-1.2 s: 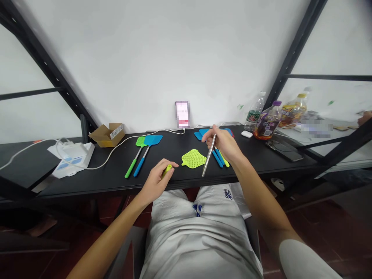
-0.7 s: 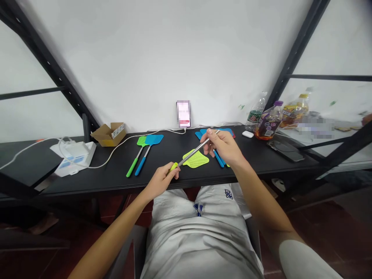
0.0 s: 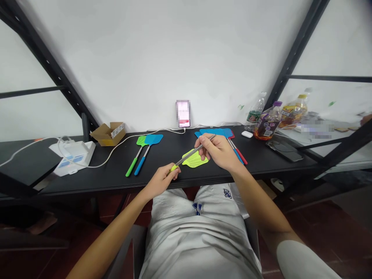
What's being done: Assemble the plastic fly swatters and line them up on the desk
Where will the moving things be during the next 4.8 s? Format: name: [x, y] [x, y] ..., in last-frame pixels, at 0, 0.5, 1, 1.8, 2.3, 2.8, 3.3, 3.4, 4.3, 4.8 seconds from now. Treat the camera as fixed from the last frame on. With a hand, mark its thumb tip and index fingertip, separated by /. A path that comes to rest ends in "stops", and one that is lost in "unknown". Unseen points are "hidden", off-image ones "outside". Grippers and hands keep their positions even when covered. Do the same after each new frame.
yellow-green swatter head: [195, 160] [195, 160] [195, 160] [192, 158] [187, 169] [209, 153] [212, 153] [214, 153] [219, 154] [222, 155]
yellow-green handle grip: [173, 168] [172, 168] [173, 169] [164, 166] [160, 177] [162, 184] hidden hidden hidden hidden
telescopic metal rod: [195, 150] [195, 155] [194, 157] [159, 140] [170, 146] [183, 157] [185, 159] [185, 158] [188, 169] [188, 170]
left hand: [178, 170]/[179, 176] [177, 168]/[179, 173] [179, 171]/[180, 175] [170, 160]/[172, 157] [168, 159]/[170, 165] [177, 169]/[181, 169] [177, 170]/[182, 171] [177, 170]/[182, 170] [178, 178]/[184, 178] [179, 179]/[185, 179]
right hand: [200, 137]/[196, 150] [199, 147]/[195, 157] [198, 150]/[193, 160] [197, 182]/[191, 157] [198, 176]/[195, 174] [216, 147]/[211, 147] [219, 145]/[213, 147] [220, 145]/[214, 147] [218, 144]/[217, 145] [215, 142]/[213, 141]

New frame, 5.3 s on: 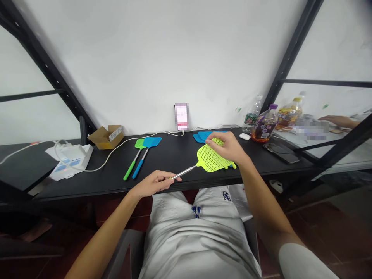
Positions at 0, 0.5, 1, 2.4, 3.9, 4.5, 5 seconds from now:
yellow-green swatter head: [214, 157] [210, 154] [207, 151] [190, 123] [229, 133] stops
yellow-green handle grip: hidden hidden hidden [168, 179] [246, 157] stops
telescopic metal rod: [184, 172] [183, 171] [181, 168] [178, 155] [236, 143] [239, 144] [239, 144]
blue swatter head: [152, 142] [152, 142] [152, 142] [152, 142] [152, 142] [152, 142] [160, 131]
blue handle grip: [137, 170] [137, 170] [137, 170] [137, 170] [137, 170] [141, 163] [144, 157]
telescopic metal rod: [145, 153] [145, 153] [145, 153] [145, 153] [145, 153] [145, 153] [151, 145]
left hand: [175, 180]/[181, 182] [175, 180]/[180, 182] [173, 177]/[178, 179] [174, 179]/[175, 179] [175, 175]/[175, 180] [143, 164]/[137, 164] [146, 160]/[142, 159]
right hand: [207, 141]/[207, 145] [212, 144]/[209, 149] [217, 144]/[213, 149] [175, 159]/[175, 162] [236, 146]/[237, 147] [242, 136]/[242, 137] [240, 127]/[238, 130]

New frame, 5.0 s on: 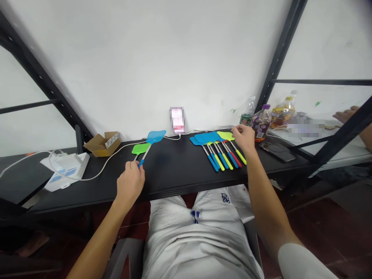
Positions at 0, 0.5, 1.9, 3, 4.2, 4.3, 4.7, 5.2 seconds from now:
blue swatter head: [155, 137] [202, 143] [179, 161] [184, 165] [180, 163] stops
blue handle grip: [140, 164] [161, 172] [126, 202] [123, 201] hidden hidden [161, 192] [173, 179]
telescopic metal rod: [146, 152] [177, 160] [160, 176] [161, 180] [166, 186] [165, 188] [173, 179] [199, 158]
left hand: [142, 167]/[138, 166] [160, 173]/[162, 169] [163, 174]/[161, 181] [167, 177]/[156, 190] [172, 185]/[163, 198] [172, 187]/[165, 198] [174, 185]/[168, 194] [173, 184]/[173, 188]
right hand: [234, 129]/[232, 132] [212, 133]/[211, 138] [191, 162]/[183, 150] [192, 159]/[193, 155] [172, 183]/[179, 185] [169, 191]/[179, 190] [181, 170]/[191, 177] [212, 144]/[220, 157]

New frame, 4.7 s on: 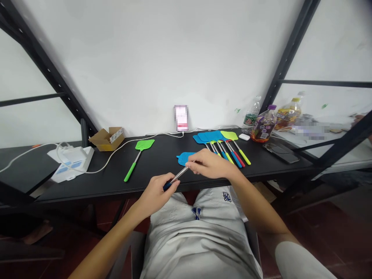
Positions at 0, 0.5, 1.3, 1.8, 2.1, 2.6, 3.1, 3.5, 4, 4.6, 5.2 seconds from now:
blue swatter head: [185, 158] [185, 158] [185, 158] [185, 158] [185, 158] [185, 158] [185, 158] [185, 158] [185, 158] [185, 158] [185, 170]
blue handle grip: [167, 186] [178, 175] [164, 169] [164, 167] [168, 168] [167, 168] [166, 166] [165, 170] [163, 168] [159, 167] [155, 166]
telescopic metal rod: [180, 174] [205, 155] [215, 151] [211, 148] [202, 149] [193, 157] [193, 157] [183, 163] [176, 160] [175, 165] [167, 158]
left hand: [179, 181]/[173, 189] [178, 179]/[177, 183] [163, 169]/[162, 171] [164, 169]/[162, 171] [164, 169]/[166, 170] [164, 169]/[165, 169] [163, 169]/[165, 168] [167, 172]/[168, 169] [165, 170]/[165, 170] [165, 171]/[168, 167] [157, 167]/[158, 167]
right hand: [187, 166]/[196, 173] [219, 141]/[226, 154] [219, 136]/[226, 143] [207, 148]/[214, 150] [202, 151]/[202, 153] [193, 161]/[188, 158] [192, 162]/[185, 159] [178, 170]/[172, 166] [184, 152]/[186, 157] [181, 158]/[182, 164] [189, 189]/[190, 172]

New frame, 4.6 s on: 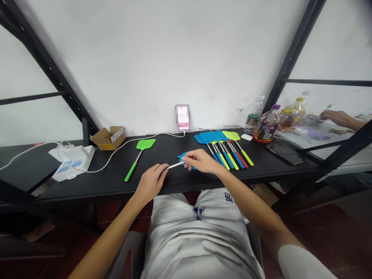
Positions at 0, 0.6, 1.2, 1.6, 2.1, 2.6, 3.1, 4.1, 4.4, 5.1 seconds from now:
blue swatter head: [184, 157] [187, 171] [201, 159] [205, 157] [207, 157] [205, 160] [203, 161] [208, 156] [215, 149] [211, 144]
telescopic metal rod: [176, 165] [169, 158] [172, 160] [176, 162] [178, 165] [177, 168] [177, 169] [180, 170] [182, 165] [179, 157]
left hand: [167, 171]/[169, 167] [158, 167]/[159, 166] [163, 167]/[160, 173] [166, 169]/[163, 175] [167, 171]/[165, 176] [168, 172]/[165, 178] [167, 172]/[165, 178] [171, 172]/[166, 178] [166, 169]/[161, 176] [160, 167]/[158, 170]
right hand: [183, 158]/[184, 164] [190, 189]/[192, 173] [205, 159]/[208, 161] [208, 156]/[212, 159] [208, 155]/[214, 157] [205, 157]/[207, 158] [202, 158]/[206, 159] [190, 168]/[193, 173] [199, 162]/[201, 168] [209, 147]/[206, 144]

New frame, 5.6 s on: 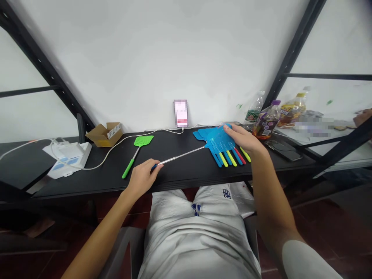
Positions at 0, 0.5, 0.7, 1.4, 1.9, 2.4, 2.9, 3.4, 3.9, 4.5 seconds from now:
blue swatter head: [220, 140] [218, 139] [218, 139] [193, 148] [179, 128] [212, 125] [236, 102] [236, 111] [231, 119] [227, 127]
blue handle grip: [155, 166] hidden hidden hidden [145, 165] [169, 178] [183, 163] [243, 152] [246, 154] [245, 154]
telescopic metal rod: [181, 155] [182, 156] [182, 156] [170, 161] [157, 152] [182, 160] [204, 139] [239, 130] [238, 136] [235, 139]
left hand: [161, 165]/[160, 165] [162, 167]/[162, 169] [162, 168]/[162, 169] [162, 168]/[161, 168] [153, 161]/[155, 162] [177, 179]/[179, 179] [176, 177]/[178, 182] [151, 161]/[152, 164] [138, 159]/[135, 159] [137, 163]/[129, 160]
right hand: [223, 125]/[220, 129] [215, 128]/[217, 130] [214, 128]/[216, 130] [188, 144]/[195, 142] [192, 139]/[195, 137] [174, 164]/[175, 169] [198, 137]/[198, 146] [231, 128]/[238, 135] [238, 139]/[236, 138] [235, 139]/[235, 135]

